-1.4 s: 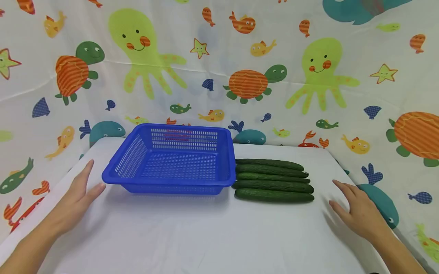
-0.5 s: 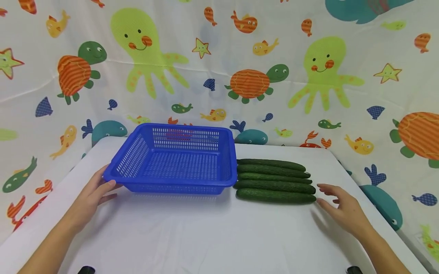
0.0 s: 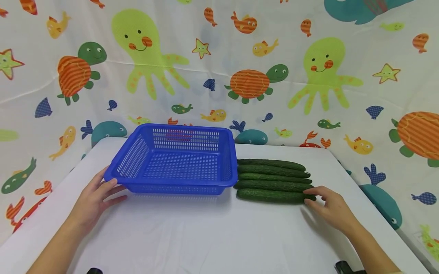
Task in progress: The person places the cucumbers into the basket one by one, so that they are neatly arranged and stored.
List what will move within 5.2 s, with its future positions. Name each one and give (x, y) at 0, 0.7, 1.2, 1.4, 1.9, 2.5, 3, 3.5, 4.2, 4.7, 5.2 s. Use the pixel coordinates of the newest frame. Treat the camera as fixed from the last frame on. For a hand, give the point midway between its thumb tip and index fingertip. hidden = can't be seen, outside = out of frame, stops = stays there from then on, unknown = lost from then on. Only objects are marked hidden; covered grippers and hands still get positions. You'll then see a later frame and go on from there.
green cucumber: (276, 196) (277, 196) (276, 197) (276, 197) (276, 198) (277, 198) (286, 190) (290, 177) (277, 168) (262, 164) (245, 158)
right hand: (302, 199) (293, 201) (289, 202) (288, 202) (288, 202) (289, 202) (300, 197) (303, 186) (290, 177) (276, 171) (259, 164)

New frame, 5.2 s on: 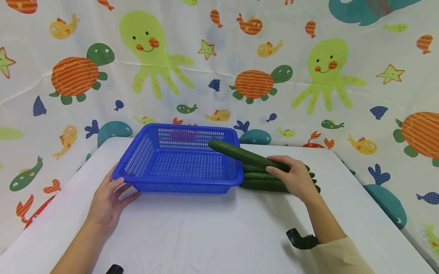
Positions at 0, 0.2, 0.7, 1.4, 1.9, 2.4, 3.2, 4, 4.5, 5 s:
green cucumber: (250, 158) (243, 156) (226, 151) (202, 151) (188, 154) (181, 160) (180, 171) (183, 177) (180, 179) (184, 176)
right hand: (264, 163) (258, 162) (242, 157) (219, 156) (205, 157) (197, 161) (192, 169) (191, 178) (194, 180) (190, 175)

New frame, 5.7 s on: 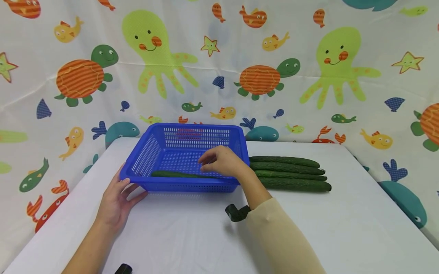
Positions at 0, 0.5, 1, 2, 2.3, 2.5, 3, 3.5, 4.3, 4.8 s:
right hand: (195, 168) (204, 161) (222, 156) (262, 159) (276, 158) (284, 159) (300, 162) (302, 172) (300, 185) (298, 186)

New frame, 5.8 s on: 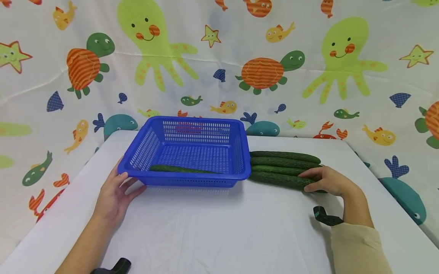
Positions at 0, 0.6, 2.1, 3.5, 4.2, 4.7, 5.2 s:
green cucumber: (288, 181) (289, 182) (293, 152) (261, 138) (234, 132) (214, 139) (199, 142)
right hand: (298, 185) (299, 185) (308, 160) (275, 145) (250, 137) (232, 140) (215, 143)

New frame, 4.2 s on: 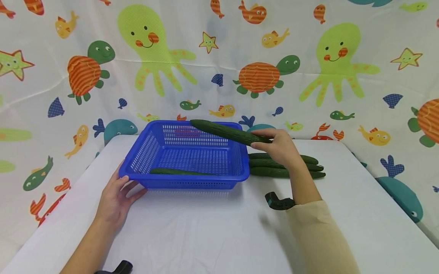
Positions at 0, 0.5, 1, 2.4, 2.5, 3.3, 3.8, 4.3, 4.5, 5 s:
green cucumber: (232, 134) (213, 141) (198, 144) (187, 164) (185, 165) (192, 163) (192, 163) (191, 167) stops
right hand: (248, 139) (231, 142) (214, 145) (201, 161) (200, 162) (204, 161) (201, 167) stops

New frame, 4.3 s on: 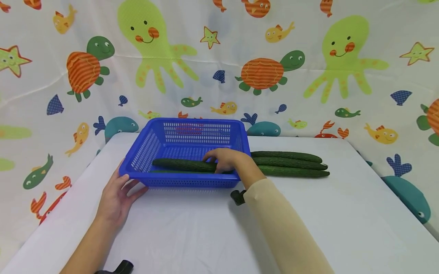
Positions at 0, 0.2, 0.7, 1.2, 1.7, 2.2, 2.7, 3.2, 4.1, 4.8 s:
right hand: (204, 168) (204, 169) (202, 167) (200, 148) (215, 139) (242, 138) (272, 143) (294, 144) (303, 150) (305, 157)

